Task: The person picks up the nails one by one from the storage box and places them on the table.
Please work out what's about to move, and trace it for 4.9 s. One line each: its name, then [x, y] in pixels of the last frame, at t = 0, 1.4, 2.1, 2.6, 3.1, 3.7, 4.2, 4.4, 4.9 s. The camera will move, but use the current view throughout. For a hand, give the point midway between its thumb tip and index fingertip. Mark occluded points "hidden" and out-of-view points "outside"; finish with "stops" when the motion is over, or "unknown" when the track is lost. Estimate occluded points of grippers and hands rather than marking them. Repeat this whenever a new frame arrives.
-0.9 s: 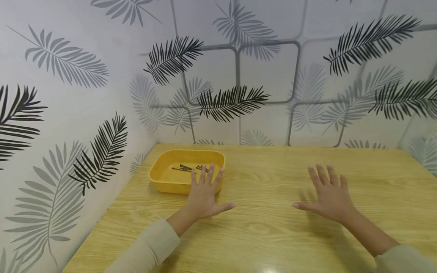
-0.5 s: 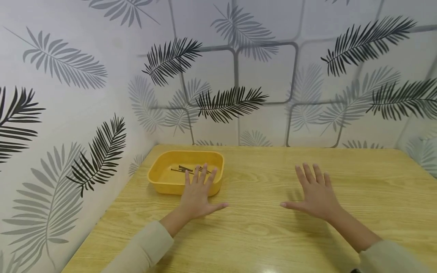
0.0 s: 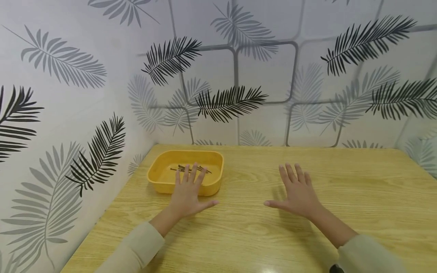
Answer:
left hand: [213, 179] [185, 174] [171, 171] [165, 171] [163, 171] [164, 172] [165, 172] stops
right hand: [270, 180] [241, 175] [226, 173] [217, 174] unknown

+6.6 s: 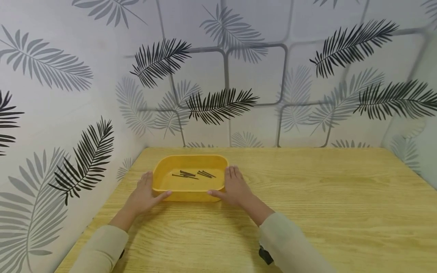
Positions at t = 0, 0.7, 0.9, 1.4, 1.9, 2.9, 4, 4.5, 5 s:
yellow plastic storage box: [190, 177] [194, 178] [194, 178] [196, 178] hidden hidden [205, 179] [208, 180] [210, 181]

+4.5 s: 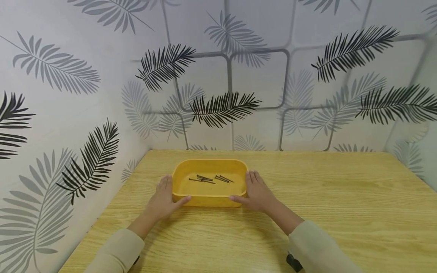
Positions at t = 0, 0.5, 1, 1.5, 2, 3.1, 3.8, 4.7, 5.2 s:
yellow plastic storage box: [210, 182] [212, 183] [214, 183] [217, 184] hidden [227, 186] [233, 187] [238, 189] [240, 190]

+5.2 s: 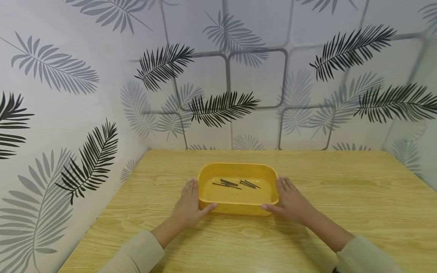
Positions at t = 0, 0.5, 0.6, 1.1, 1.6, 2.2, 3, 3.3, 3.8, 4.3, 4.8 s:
yellow plastic storage box: [238, 188] [241, 189] [241, 189] [244, 191] [246, 192] [250, 193] [254, 196] [255, 196] [257, 197] stops

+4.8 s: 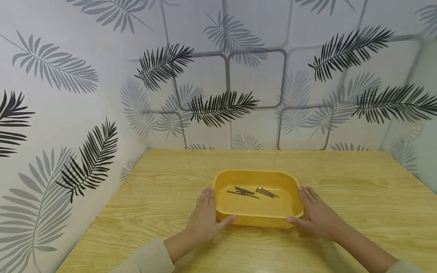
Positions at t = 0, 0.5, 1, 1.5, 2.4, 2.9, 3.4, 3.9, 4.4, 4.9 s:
right hand: [288, 198] [288, 197] [282, 186] [262, 191] [255, 191] [254, 191] [253, 191] [256, 191] [258, 188] [261, 183]

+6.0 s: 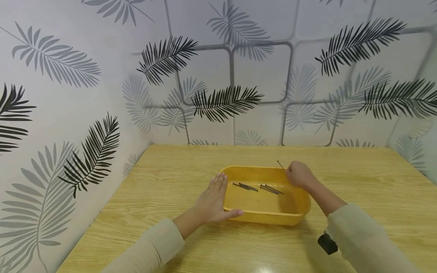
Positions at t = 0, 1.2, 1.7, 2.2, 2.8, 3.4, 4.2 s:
dark metal nail: [281, 166] [309, 167] [311, 175] [311, 180] [310, 182] [310, 182] hidden
right hand: [284, 172] [310, 173] [311, 180] [309, 186] [308, 187] [308, 186] [310, 182]

